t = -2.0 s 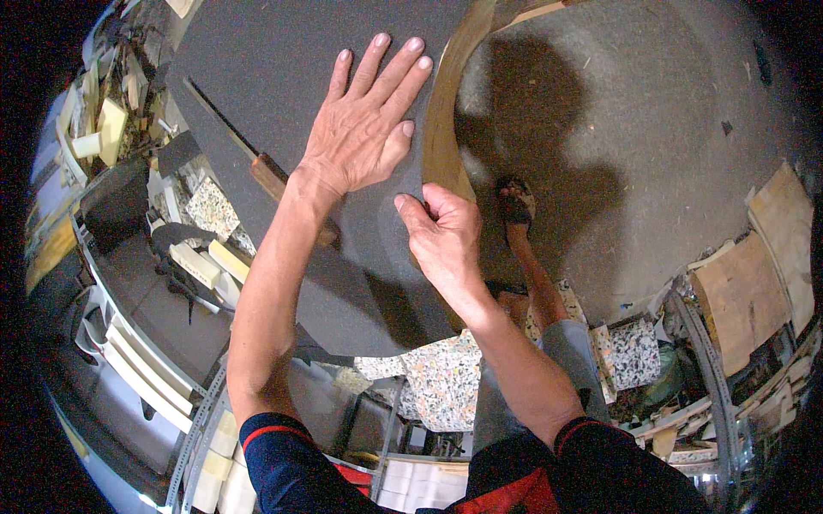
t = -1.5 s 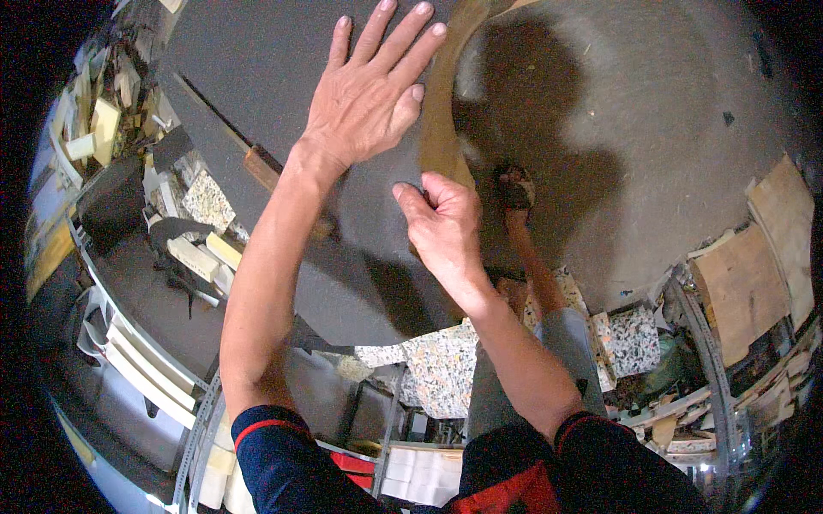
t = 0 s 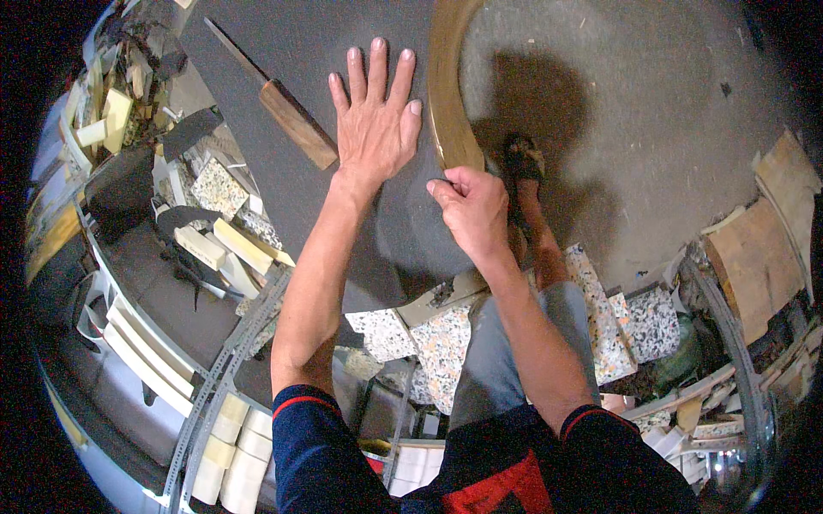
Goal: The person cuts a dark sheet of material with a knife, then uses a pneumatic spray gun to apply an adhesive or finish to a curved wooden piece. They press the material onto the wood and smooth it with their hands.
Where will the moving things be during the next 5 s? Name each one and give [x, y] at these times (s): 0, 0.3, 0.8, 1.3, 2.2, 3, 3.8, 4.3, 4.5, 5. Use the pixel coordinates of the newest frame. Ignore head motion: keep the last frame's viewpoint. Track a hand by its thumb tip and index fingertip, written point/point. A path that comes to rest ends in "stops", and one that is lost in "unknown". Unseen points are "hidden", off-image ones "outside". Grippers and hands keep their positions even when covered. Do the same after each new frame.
dark gray sheet of material: [321, 90] [331, 97] [348, 103] [346, 97] [340, 129] [352, 148] [372, 166] [378, 170] [387, 135] [375, 3]
left hand: [413, 102]/[406, 53] [418, 100]/[411, 52] [429, 158]/[422, 111] [424, 155]/[417, 108] [440, 182]/[432, 137] [466, 246]/[453, 202] [473, 253]/[443, 213] [494, 264]/[469, 229] [508, 265]/[487, 227] [481, 189]/[429, 159]
right hand: [430, 185]/[438, 187] [435, 180]/[443, 181] [443, 176]/[452, 176] [436, 237]/[459, 235] [450, 253]/[472, 256] [477, 263]/[484, 262] [482, 291]/[486, 291] [500, 271]/[502, 272] [513, 265]/[510, 267] [518, 233]/[519, 230]

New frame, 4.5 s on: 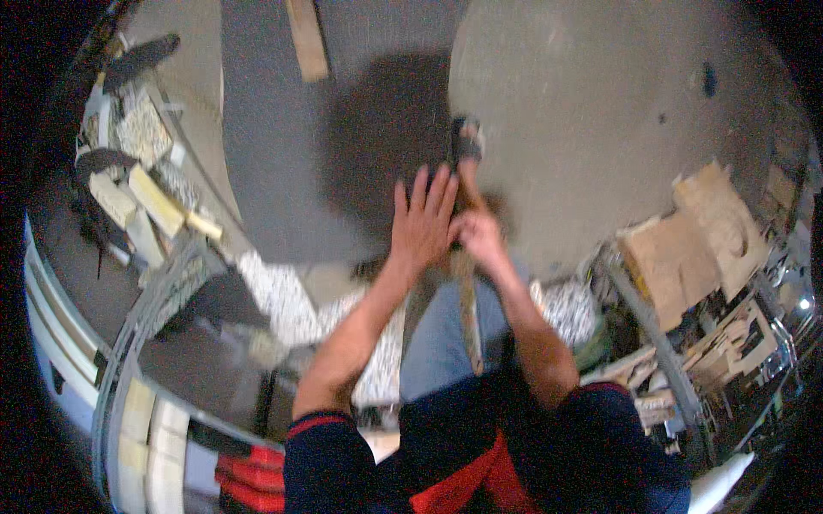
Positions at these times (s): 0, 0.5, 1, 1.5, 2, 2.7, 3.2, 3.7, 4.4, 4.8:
dark gray sheet of material: [354, 84] outside outside outside outside outside outside [417, 12] stops
metal pneumatic spray gun: [366, 271] [366, 271] [366, 271] [366, 271] [366, 271] [366, 271] [366, 271] [366, 271] [362, 258] [455, 279]
left hand: [459, 223]/[447, 180] [453, 140]/[411, 102] [439, 168]/[389, 137] [445, 165]/[391, 128] outside outside outside [524, 133]/[505, 128] [492, 320]/[468, 317] [479, 317]/[463, 313]
right hand: [456, 229]/[453, 231] [480, 187]/[480, 186] outside outside outside outside outside [581, 88]/[571, 74] [393, 255]/[385, 247] [485, 279]/[471, 270]

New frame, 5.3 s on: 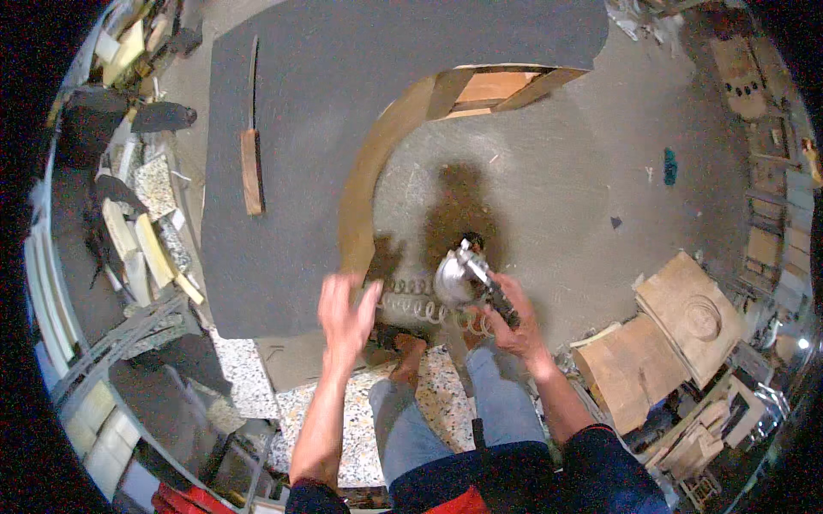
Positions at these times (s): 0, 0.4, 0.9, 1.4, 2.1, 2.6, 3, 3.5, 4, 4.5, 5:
dark gray sheet of material: [328, 84] [350, 45] [336, 53] [338, 42] [340, 38] [318, 53] [319, 53] [390, 26] [398, 20] [401, 19] [392, 17]
metal pneumatic spray gun: [468, 275] [562, 103] [497, 90] [471, 84] [496, 84] [457, 99] [476, 115] [504, 151] [518, 149] [514, 150] [515, 131]
left hand: [378, 289]/[359, 281] [428, 85]/[423, 65] [422, 58]/[410, 56] [420, 54]/[407, 56] [419, 50]/[406, 54] [421, 51]/[407, 55] [404, 54]/[395, 59] [474, 65]/[475, 41] [478, 72]/[477, 49] [472, 66]/[478, 54] [478, 49]/[470, 47]
right hand: [487, 313]/[490, 279] [521, 198]/[526, 168] [478, 160]/[485, 134] [452, 120]/[464, 114] [470, 119]/[491, 117] [447, 139]/[457, 128] [472, 165]/[474, 153] [488, 183]/[493, 175] [502, 175]/[509, 165] [503, 171]/[511, 159] [504, 146]/[514, 134]

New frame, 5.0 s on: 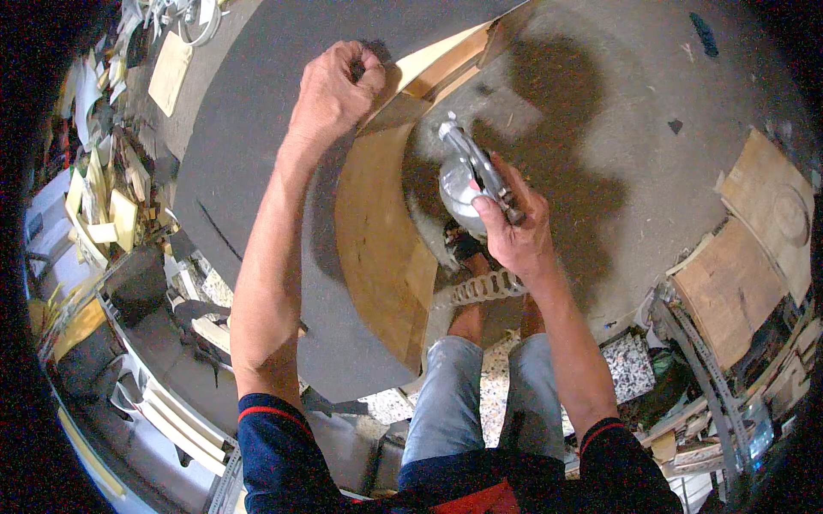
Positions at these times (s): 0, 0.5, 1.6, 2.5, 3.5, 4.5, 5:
dark gray sheet of material: [264, 109] [255, 93] [282, 102] [293, 97] [298, 127] [292, 160] [306, 104]
metal pneumatic spray gun: [472, 180] [451, 130] [507, 147] stops
left hand: [374, 69]/[366, 68] [352, 58]/[352, 65] [389, 98]/[383, 87] [387, 97]/[384, 86] [403, 110]/[394, 87] [326, 92]/[283, 83] [370, 98]/[330, 68]
right hand: [471, 200]/[483, 162] [446, 136]/[461, 123] [506, 163]/[519, 145] [533, 100]/[532, 85] [494, 92]/[410, 50] [433, 134]/[358, 68] [439, 171]/[387, 104]

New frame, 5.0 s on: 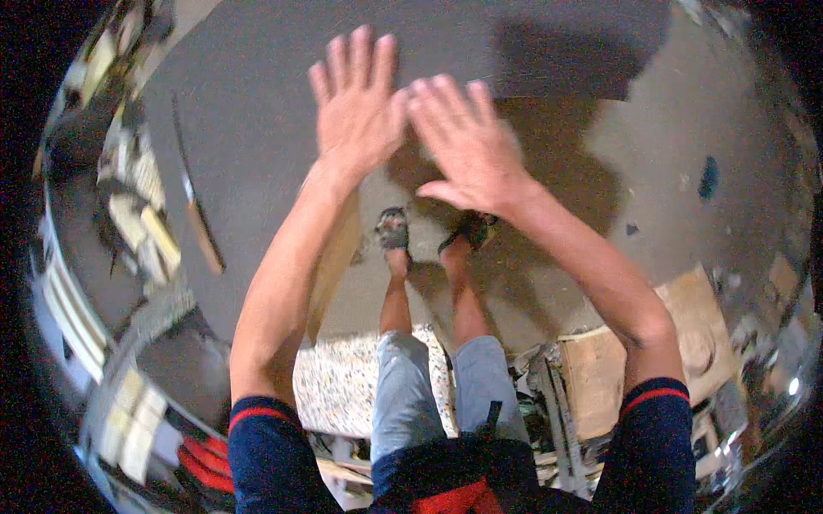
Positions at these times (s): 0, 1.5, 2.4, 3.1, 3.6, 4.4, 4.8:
dark gray sheet of material: [296, 77] [296, 77] [296, 77] [296, 77] [296, 77] [296, 77] [270, 215]
left hand: [401, 89]/[385, 37] [274, 192]/[238, 181] [278, 198]/[244, 182] [281, 216]/[243, 200] [303, 193]/[258, 177] [287, 295]/[261, 290] [217, 258]/[201, 261]
right hand: [422, 188]/[414, 105] [294, 114]/[295, 50] [387, 57]/[412, 2] outside outside [274, 96]/[254, 64] [198, 228]/[184, 226]

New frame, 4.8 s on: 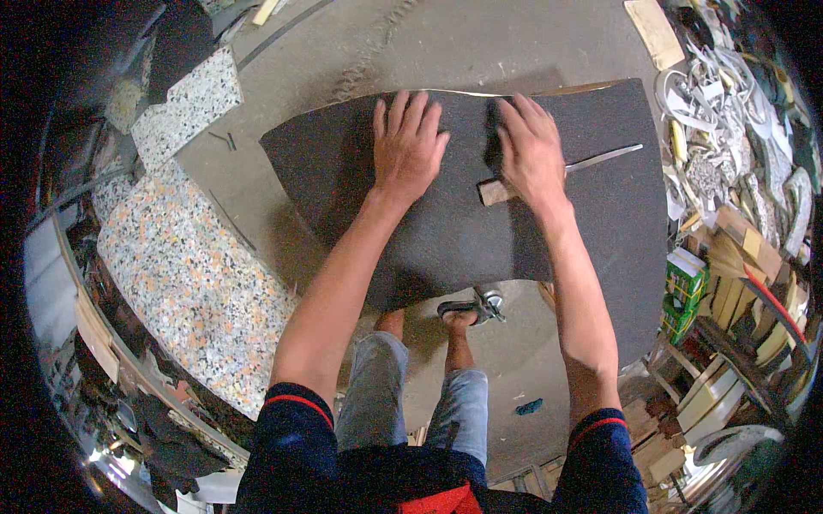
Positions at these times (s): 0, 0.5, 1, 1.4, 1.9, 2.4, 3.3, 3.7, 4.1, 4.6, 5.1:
dark gray sheet of material: [495, 206] [492, 213] [485, 212] [476, 205] [499, 214] [499, 214] [499, 214] [499, 214] [499, 214] [499, 214] [503, 163]
metal pneumatic spray gun: [489, 302] [489, 302] [489, 302] [489, 302] [489, 302] [480, 305] [167, 158] outside outside [415, 11] [404, 8]
left hand: [444, 138]/[435, 107] [447, 110]/[442, 99] [446, 111]/[438, 105] [435, 100]/[433, 86] [424, 239]/[432, 210] [432, 254]/[438, 226] [114, 153]/[117, 143] [190, 41]/[198, 32] outside [484, 70]/[494, 97] [499, 90]/[493, 107]
right hand: [512, 137]/[513, 109] [489, 113]/[485, 98] [483, 120]/[483, 107] [508, 175]/[515, 165] [464, 328]/[458, 334] [474, 310]/[466, 306] [150, 222]/[184, 201] [224, 1]/outside outside outside/[363, 8] outside

